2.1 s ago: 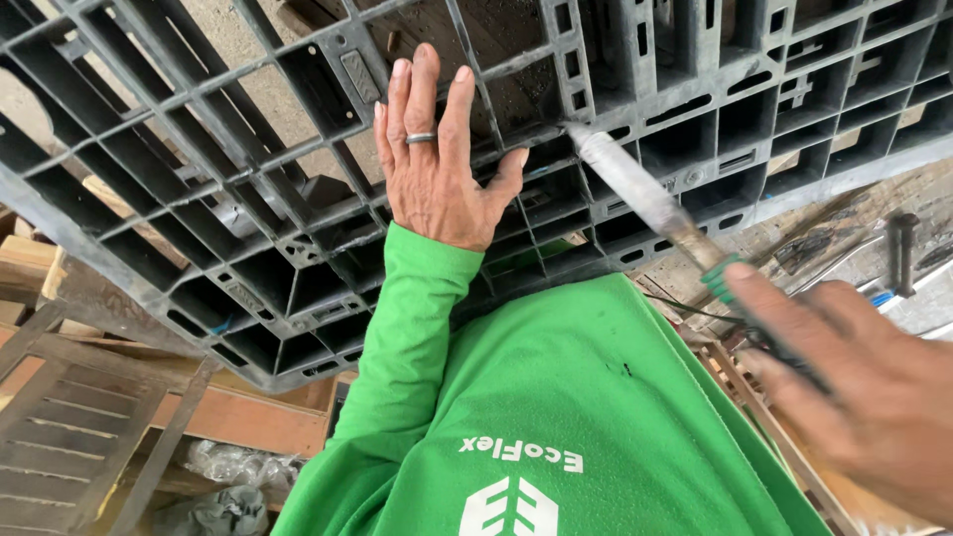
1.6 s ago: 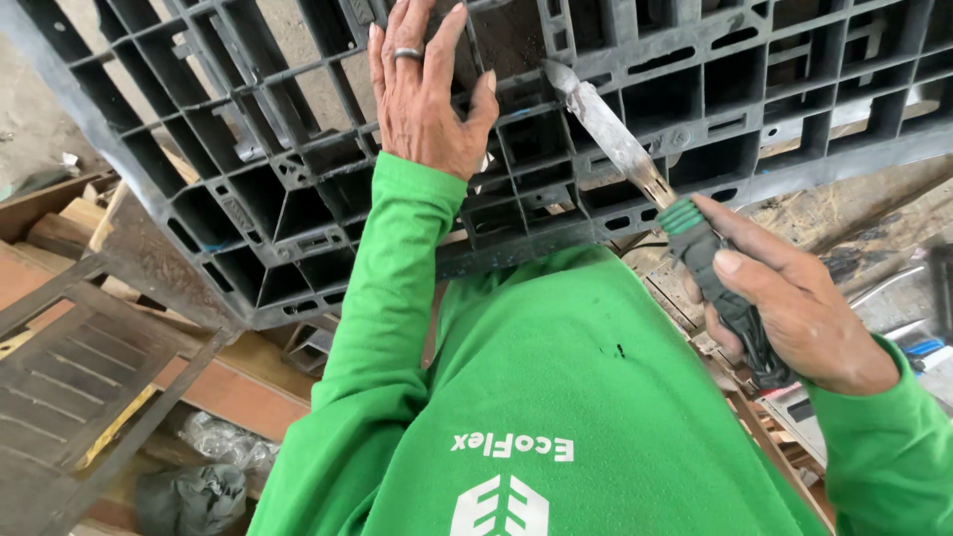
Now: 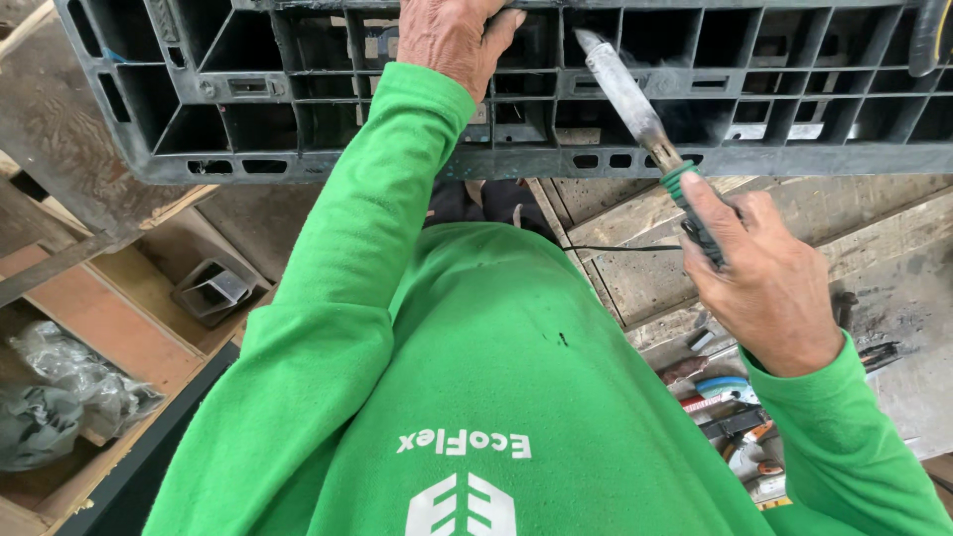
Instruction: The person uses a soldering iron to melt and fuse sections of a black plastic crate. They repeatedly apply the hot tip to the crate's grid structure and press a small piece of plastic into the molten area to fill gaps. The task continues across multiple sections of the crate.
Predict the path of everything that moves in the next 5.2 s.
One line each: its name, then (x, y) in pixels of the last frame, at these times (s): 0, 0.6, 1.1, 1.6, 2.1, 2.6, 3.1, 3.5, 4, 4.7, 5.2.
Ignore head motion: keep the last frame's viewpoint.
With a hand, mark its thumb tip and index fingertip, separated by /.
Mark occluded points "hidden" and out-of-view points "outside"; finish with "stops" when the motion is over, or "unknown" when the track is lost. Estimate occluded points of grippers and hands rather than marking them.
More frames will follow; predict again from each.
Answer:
soldering iron with green handle: (670, 165) (656, 145) (659, 170) (647, 155) (673, 139) (610, 191) (629, 85) (672, 64) (657, 112) (665, 114) (673, 124)
right hand: (685, 244)/(689, 170) (674, 230)/(677, 152) (700, 220)/(687, 164) (683, 207)/(669, 158) (609, 214)/(706, 174) (556, 278)/(606, 228) (737, 147)/(761, 126) (758, 112)/(778, 89) (715, 112)/(735, 83) (682, 121)/(699, 92) (671, 131)/(698, 96)

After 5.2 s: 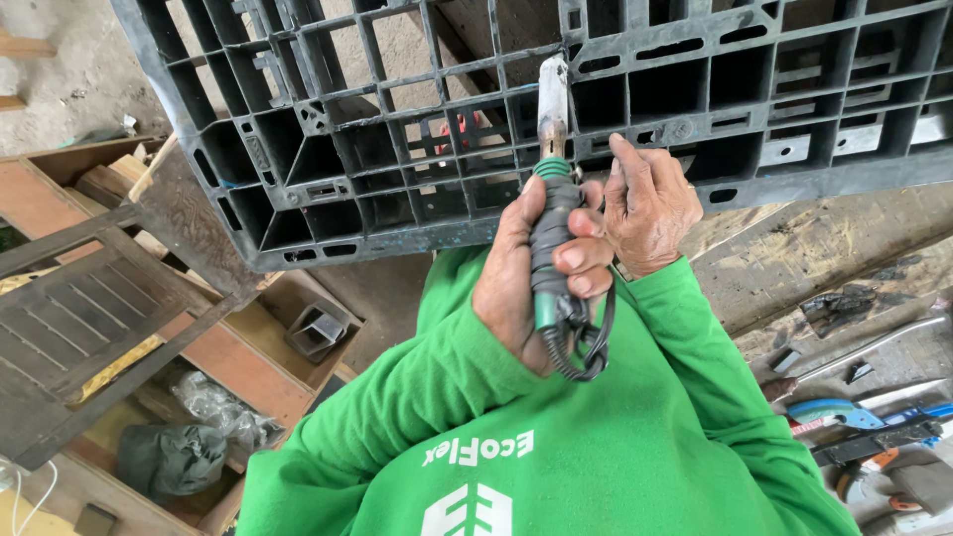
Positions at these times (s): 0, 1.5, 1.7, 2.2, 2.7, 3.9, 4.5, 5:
soldering iron with green handle: (552, 165) (536, 173) (537, 174) (533, 193) (367, 66) outside outside outside
left hand: (529, 180)/(588, 194) (518, 175)/(569, 203) (521, 176)/(573, 203) (509, 199)/(567, 231) (340, 122)/(313, 107) outside outside outside
right hand: (606, 169)/(613, 136) (635, 157)/(634, 137) (632, 157)/(632, 134) (634, 153)/(635, 132) (659, 139)/(664, 117) (663, 134)/(665, 119) stops

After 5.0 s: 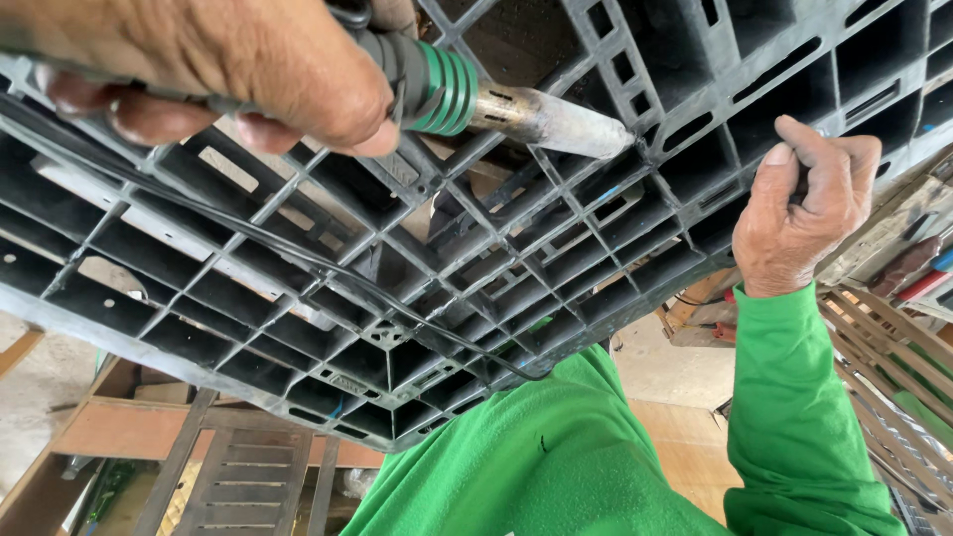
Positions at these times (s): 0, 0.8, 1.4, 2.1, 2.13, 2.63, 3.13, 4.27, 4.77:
soldering iron with green handle: (459, 95) (467, 95) (404, 128) (483, 281) (488, 288) (605, 340) (637, 383) (902, 335) (833, 324)
left hand: (343, 163)/(327, 113) (348, 166)/(332, 110) (351, 179)/(328, 124) (432, 302)/(479, 332) (439, 308)/(489, 343) (577, 371)/(596, 386) (658, 441)/(630, 385) unknown
right hand: (786, 145)/(781, 130) (785, 152)/(781, 133) (792, 156)/(789, 136) (823, 167)/(820, 143) (824, 166)/(821, 143) (838, 169)/(840, 146) (853, 160)/(863, 142) (875, 373)/(854, 332) (811, 360)/(790, 316)

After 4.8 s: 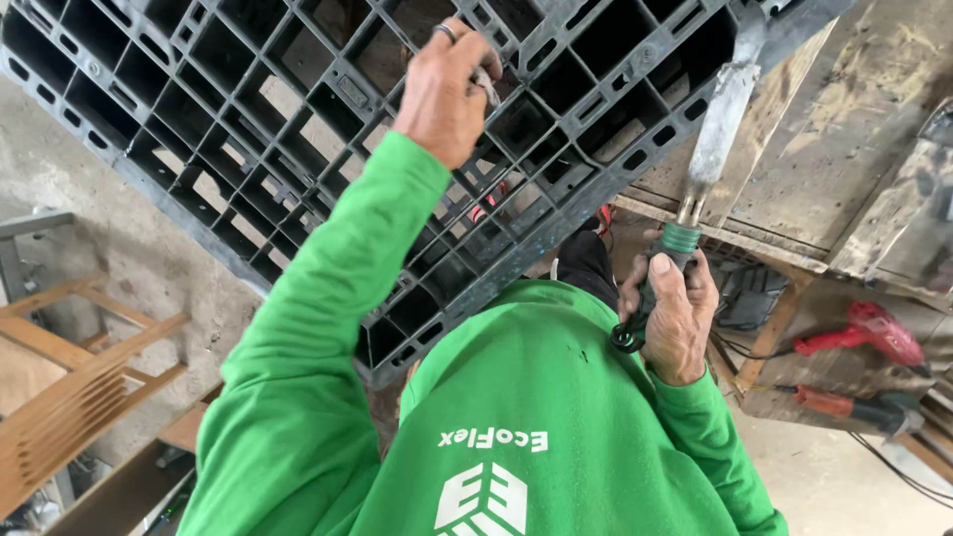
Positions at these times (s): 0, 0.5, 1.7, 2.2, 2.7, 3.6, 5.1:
soldering iron with green handle: (682, 228) (649, 236) (665, 237) (598, 228) (563, 187) (514, 104) (521, 140)
small grey plastic scrap: (485, 85) (501, 29) (477, 73) hidden hidden hidden hidden
left hand: (477, 71)/(494, 57) (484, 42)/(492, 41) (475, 70)/(466, 61) unknown
right hand: (663, 259)/(655, 234) (629, 267)/(624, 239) (643, 290)/(655, 261) (572, 283)/(603, 243) (563, 245)/(581, 182) (533, 157)/(529, 104) (548, 208)/(529, 143)

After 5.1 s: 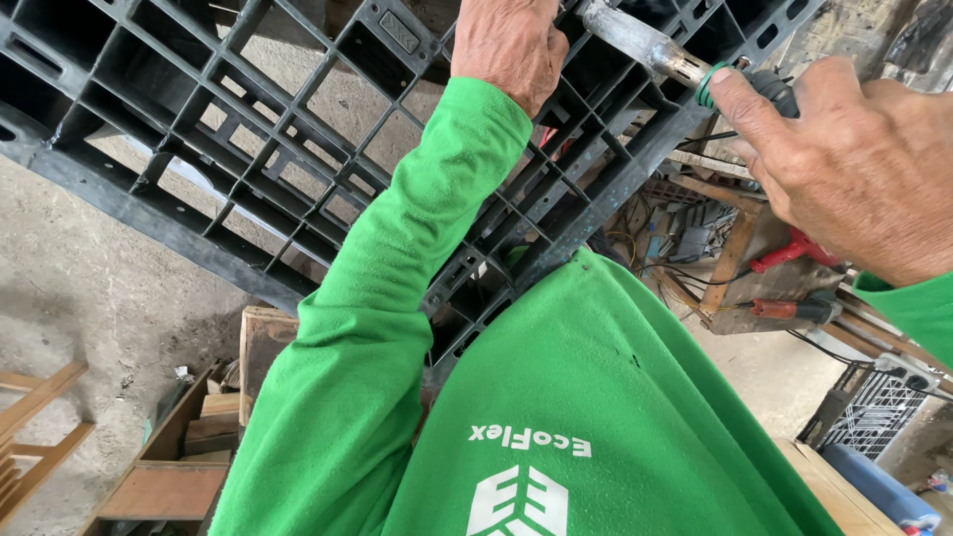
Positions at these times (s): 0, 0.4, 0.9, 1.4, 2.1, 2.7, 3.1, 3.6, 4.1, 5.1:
soldering iron with green handle: (709, 80) (710, 80) (730, 67) (803, 108) (675, 162) (683, 162) (682, 137) (683, 138) (740, 134) (737, 126)
small grey plastic scrap: hidden hidden hidden outside (504, 0) (507, 7) (503, 6) (483, 2) (557, 23) (504, 55)
left hand: (550, 26)/(543, 12) (553, 27)/(544, 15) (556, 36)/(549, 19) (544, 42)/outside (495, 23)/outside (492, 30)/outside (497, 25)/outside outside (545, 32)/outside (520, 51)/(504, 28)
right hand: (741, 159)/(727, 82) (750, 159)/(729, 80) (785, 138)/(750, 61) (789, 186)/(783, 125) (708, 208)/(663, 195) (719, 197)/(674, 184) (716, 190)/(669, 182) (715, 186)/(674, 179) (763, 194)/(730, 168) (787, 211)/(779, 129)

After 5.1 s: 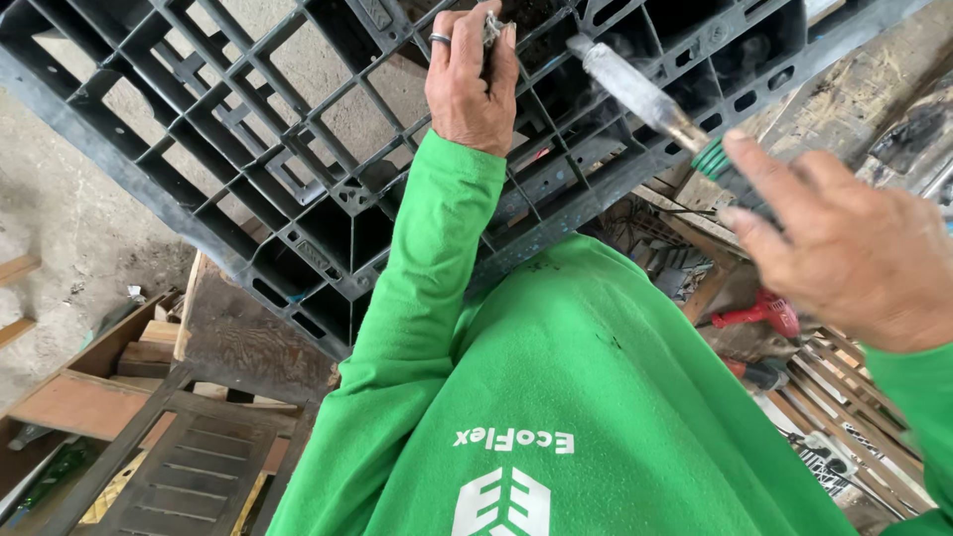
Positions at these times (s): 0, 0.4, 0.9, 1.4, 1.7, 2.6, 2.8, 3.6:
soldering iron with green handle: (706, 150) (724, 191) (730, 99) (762, 112) (819, 161) (725, 107) (777, 111) (777, 42)
small grey plastic scrap: (491, 30) (511, 29) (582, 160) (577, 170) (546, 177) (484, 134) (496, 126) hidden
left hand: (509, 30)/(494, 0) (525, 38)/(521, 4) (574, 173)/(586, 150) (574, 181)/(584, 157) (551, 179)/(552, 149) (484, 145)/(476, 105) (495, 147)/(489, 91) outside
right hand: (736, 243)/(743, 162) (746, 262)/(745, 197) (764, 169)/(743, 122) (802, 187)/(789, 131) (835, 238)/(847, 174) (806, 177)/(782, 147) (851, 175)/(808, 95) (874, 60)/(793, 11)

